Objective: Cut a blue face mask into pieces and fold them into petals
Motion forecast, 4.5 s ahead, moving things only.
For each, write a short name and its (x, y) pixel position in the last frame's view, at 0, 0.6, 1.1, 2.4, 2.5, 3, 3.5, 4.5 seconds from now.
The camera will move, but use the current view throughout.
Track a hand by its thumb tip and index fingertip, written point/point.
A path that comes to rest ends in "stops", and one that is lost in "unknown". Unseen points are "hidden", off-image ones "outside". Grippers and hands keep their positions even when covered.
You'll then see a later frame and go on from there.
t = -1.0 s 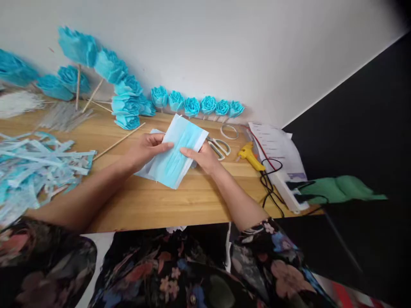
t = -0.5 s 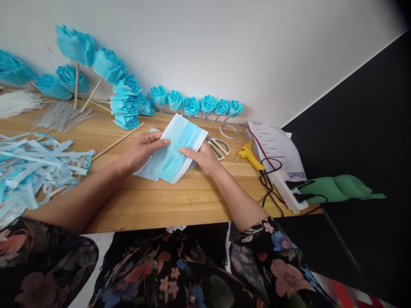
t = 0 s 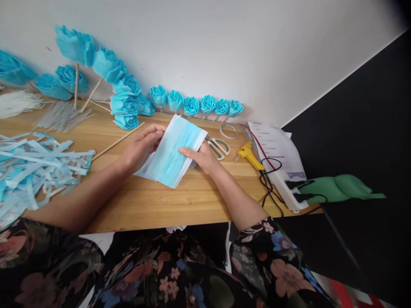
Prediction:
blue face mask: (178, 151) (180, 153) (180, 151) (180, 150) (180, 150) (176, 142) (176, 144) (173, 141)
right hand: (179, 150)/(177, 142) (180, 150)/(178, 143) (182, 147)/(180, 141) (182, 146)/(179, 138) (183, 144)/(180, 140) (181, 145)/(180, 149) (182, 144)/(182, 150) (189, 136)/(185, 138)

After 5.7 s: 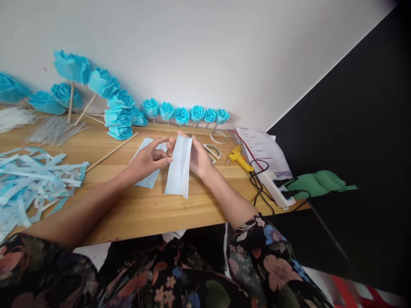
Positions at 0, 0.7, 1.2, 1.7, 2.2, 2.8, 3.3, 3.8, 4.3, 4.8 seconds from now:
blue face mask: (179, 166) (170, 162) (173, 154) (173, 141) (172, 181) (177, 150) (163, 152) (162, 169) (160, 163) (155, 155)
left hand: (172, 159)/(171, 139) (166, 149)/(161, 128) (158, 139)/(164, 134) (155, 137)/(159, 134) (168, 156)/(170, 160) (171, 157)/(173, 151) (156, 134)/(167, 134) (157, 139)/(174, 156) (170, 158)/(169, 158) (167, 152)/(162, 148)
right hand: (193, 133)/(176, 134) (182, 146)/(180, 137) (189, 141)/(188, 136) (200, 131)/(189, 129) (176, 158)/(165, 142) (187, 138)/(185, 135) (189, 137)/(189, 139) (180, 145)/(179, 146) (195, 134)/(189, 134) (205, 153)/(204, 147)

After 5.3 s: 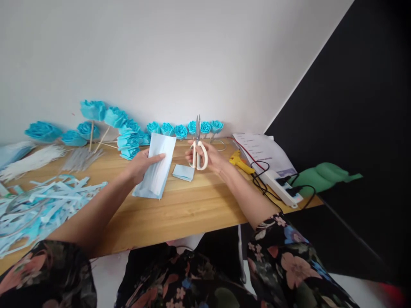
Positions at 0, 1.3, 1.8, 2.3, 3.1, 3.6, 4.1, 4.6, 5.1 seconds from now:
blue face mask: (157, 165) (158, 172) (158, 171) (157, 172) (157, 171) (158, 174) stops
white-handled scissors: (198, 146) (186, 164) (185, 164) (186, 165) (187, 166) (186, 167) stops
left hand: (168, 156)/(164, 154) (164, 163)/(162, 166) (163, 164)/(160, 167) (164, 164)/(160, 169) (160, 158)/(159, 167) (164, 165)/(162, 167) (167, 166)/(165, 167) stops
right hand: (192, 146)/(189, 144) (185, 173)/(181, 168) (185, 174)/(182, 170) (185, 173)/(180, 168) (187, 174)/(180, 167) (187, 175)/(178, 168) stops

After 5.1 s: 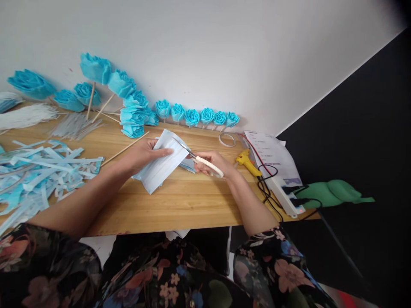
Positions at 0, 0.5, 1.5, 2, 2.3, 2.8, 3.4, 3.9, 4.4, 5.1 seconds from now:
blue face mask: (164, 161) (164, 162) (164, 165) (163, 164) (163, 166) (163, 170) (162, 171) stops
white-handled scissors: (199, 159) (199, 161) (196, 160) (196, 160) (195, 161) (194, 163) stops
right hand: (194, 168)/(185, 160) (195, 170)/(188, 164) (192, 170)/(191, 167) (192, 169)/(193, 168) (190, 171)/(190, 167) (191, 171)/(188, 169) (190, 173)/(191, 170) (190, 171)/(189, 168) (190, 172)/(185, 168) (187, 174)/(189, 171)

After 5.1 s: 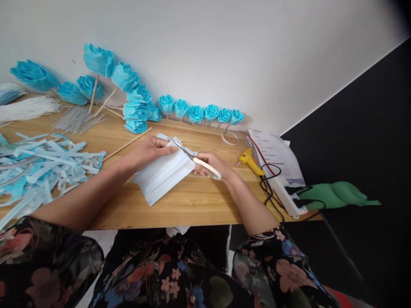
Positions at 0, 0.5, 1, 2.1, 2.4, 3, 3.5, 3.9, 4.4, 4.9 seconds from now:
blue face mask: (165, 171) (165, 171) (180, 140) (181, 123) (176, 117) (171, 121) (177, 128) (178, 130) (177, 132) (174, 130)
white-handled scissors: (195, 160) (195, 160) (214, 144) (214, 145) (210, 145) stops
left hand: (179, 149)/(178, 156) (178, 150)/(179, 156) (174, 142)/(169, 144) (173, 121)/(184, 117) (193, 113)/(198, 118) (194, 124)/(189, 120) (201, 131)/(199, 138) (201, 132)/(200, 140) (199, 132)/(199, 139) (197, 130)/(196, 133)
right hand: (191, 171)/(192, 168) (191, 171)/(184, 162) (205, 144)/(207, 150) (211, 137)/(203, 146) (207, 142)/(200, 145) (203, 146)/(196, 147) (204, 144)/(199, 150) (204, 144)/(196, 139) (203, 143)/(196, 141) (203, 143)/(197, 148)

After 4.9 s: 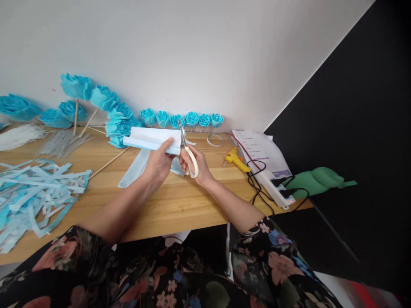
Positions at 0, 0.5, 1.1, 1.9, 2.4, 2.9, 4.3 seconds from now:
blue face mask: (153, 140) (145, 125) (137, 115) (152, 128) (158, 137) (174, 126) (164, 135)
white-handled scissors: (187, 151) (185, 153) (183, 154) (198, 141) (192, 148) (198, 145) (194, 148)
left hand: (174, 138)/(175, 141) (168, 134)/(164, 133) (160, 131)/(154, 132) (171, 150)/(166, 146) (173, 157)/(171, 148) (163, 145)/(161, 141) (164, 147)/(162, 141)
right hand: (180, 149)/(179, 154) (178, 150)/(173, 148) (178, 153)/(171, 152) (186, 148)/(190, 135) (178, 155)/(182, 143) (182, 149)/(186, 139) (180, 157)/(183, 144)

